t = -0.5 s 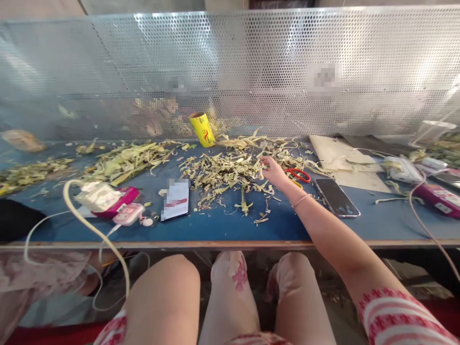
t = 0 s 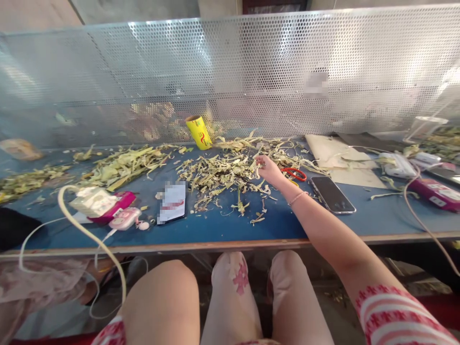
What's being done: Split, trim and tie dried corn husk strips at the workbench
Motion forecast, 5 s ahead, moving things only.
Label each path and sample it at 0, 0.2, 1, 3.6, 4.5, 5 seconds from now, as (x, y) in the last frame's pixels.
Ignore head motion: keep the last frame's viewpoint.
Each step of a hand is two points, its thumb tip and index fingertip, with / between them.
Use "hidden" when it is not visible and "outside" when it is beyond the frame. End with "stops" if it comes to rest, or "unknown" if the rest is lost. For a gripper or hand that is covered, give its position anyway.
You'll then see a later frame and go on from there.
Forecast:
pale dried corn husk strip: (257, 166) (258, 164) (252, 166) (244, 166) stops
right hand: (257, 172)/(253, 160) (257, 170)/(253, 159) (254, 164)/(249, 160) (313, 190)/(322, 189) (331, 184)/(329, 184) (328, 189)/(330, 183)

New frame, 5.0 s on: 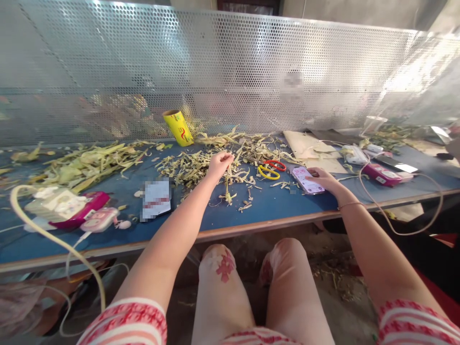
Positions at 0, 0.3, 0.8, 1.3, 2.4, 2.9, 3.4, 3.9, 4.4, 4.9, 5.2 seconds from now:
pale dried corn husk strip: (227, 158) (227, 158) (227, 158) (227, 158) (233, 154) (231, 154) (236, 154) (237, 155) (239, 155) (240, 158) (239, 159)
right hand: (304, 177)/(305, 172) (306, 170)/(305, 173) (304, 176)/(306, 171) (305, 174)/(306, 171) (243, 153)/(242, 147) (232, 155)/(232, 157) (234, 157)/(230, 156) (232, 158)/(228, 158) (230, 157)/(235, 157) stops

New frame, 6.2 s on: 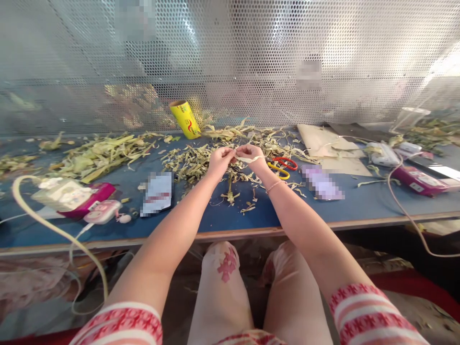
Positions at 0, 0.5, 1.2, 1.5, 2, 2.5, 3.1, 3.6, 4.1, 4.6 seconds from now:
pale dried corn husk strip: (247, 160) (238, 149) (239, 152) (242, 154) (229, 144) (235, 139) (243, 152) (245, 162) (242, 156) (238, 159)
right hand: (233, 152)/(235, 152) (236, 152)/(235, 154) (239, 152)/(236, 153) (240, 154)/(237, 154) (237, 150)/(236, 153) (238, 152)/(237, 154) (238, 154)/(238, 153) (238, 155)/(237, 154) (239, 157)/(238, 155) (241, 158)/(237, 155)

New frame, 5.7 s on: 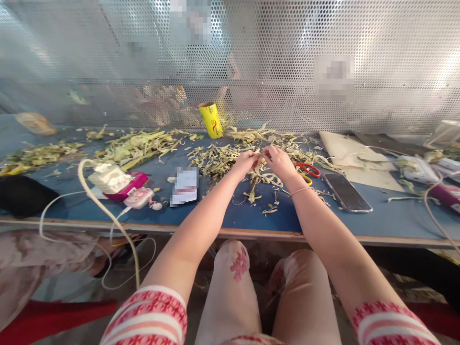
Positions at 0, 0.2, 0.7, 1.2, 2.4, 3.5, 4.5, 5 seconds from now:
pale dried corn husk strip: (260, 156) (262, 156) (269, 160) (264, 151) (270, 167) (268, 164) (267, 148) (262, 150)

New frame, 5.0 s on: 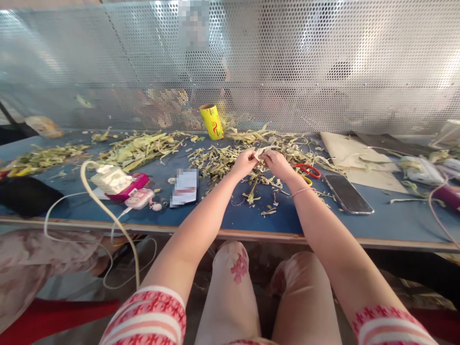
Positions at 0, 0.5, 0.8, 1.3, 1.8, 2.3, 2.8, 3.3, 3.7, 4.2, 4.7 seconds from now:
pale dried corn husk strip: (262, 151) (268, 157) (266, 152) (269, 157) (267, 160) (268, 161) (266, 160) (271, 171) (269, 174) stops
left hand: (261, 159)/(259, 160) (261, 160)/(259, 159) (260, 161)/(259, 160) (262, 161)/(261, 162) (260, 162)/(260, 163) (260, 159)/(259, 161) (261, 161)/(261, 162) (260, 160)/(260, 162) (254, 161)/(244, 152) (226, 156)/(210, 153) (260, 149)/(257, 155)

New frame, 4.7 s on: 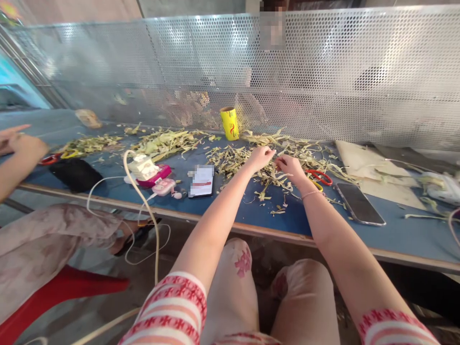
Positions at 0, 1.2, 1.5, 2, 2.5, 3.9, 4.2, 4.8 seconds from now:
pale dried corn husk strip: (280, 173) (281, 168) (280, 167) (283, 168) (276, 170) (278, 163) stops
left hand: (275, 152)/(272, 157) (275, 160)/(274, 159) stops

